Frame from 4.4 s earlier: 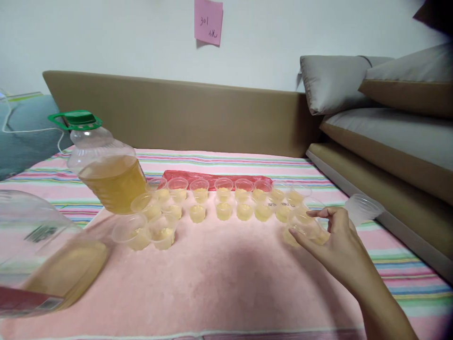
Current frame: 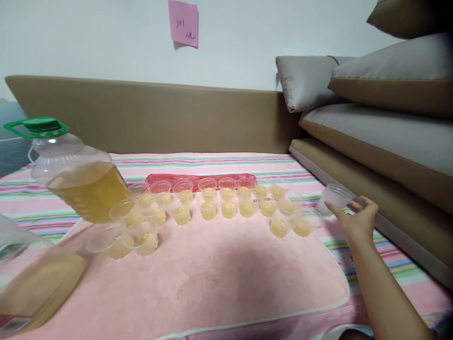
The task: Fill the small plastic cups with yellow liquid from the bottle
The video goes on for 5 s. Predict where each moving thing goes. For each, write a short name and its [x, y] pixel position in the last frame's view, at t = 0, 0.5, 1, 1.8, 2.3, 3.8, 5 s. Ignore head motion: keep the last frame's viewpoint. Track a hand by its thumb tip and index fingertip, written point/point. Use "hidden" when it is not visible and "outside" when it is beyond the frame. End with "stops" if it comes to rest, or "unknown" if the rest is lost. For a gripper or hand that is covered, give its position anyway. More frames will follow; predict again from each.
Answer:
stack of empty clear plastic cups: [334, 200] [313, 209] [268, 229] [221, 248] [213, 258] [208, 259] [364, 200]

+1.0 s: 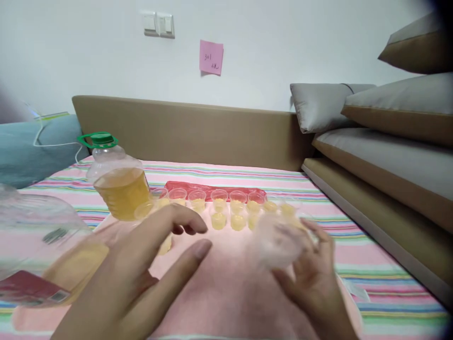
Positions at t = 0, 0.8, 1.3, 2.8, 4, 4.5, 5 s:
stack of empty clear plastic cups: [276, 242] [232, 253] [224, 261] [220, 261] [381, 227] [352, 224] [346, 227]
single empty clear plastic cup: hidden hidden hidden [213, 262] [213, 256] [220, 256] [224, 251]
left hand: [196, 243]/[197, 228] [228, 277]/[223, 230] [209, 284]/[226, 243] [197, 281]/[213, 241] [207, 267]/[215, 240] [220, 262]/[223, 241] [225, 258]/[224, 239]
right hand: [279, 260]/[308, 222] [240, 268]/[252, 240] [235, 278]/[243, 245] [235, 279]/[237, 255] [361, 225]/[430, 232] [337, 225]/[380, 224] [335, 229]/[374, 229]

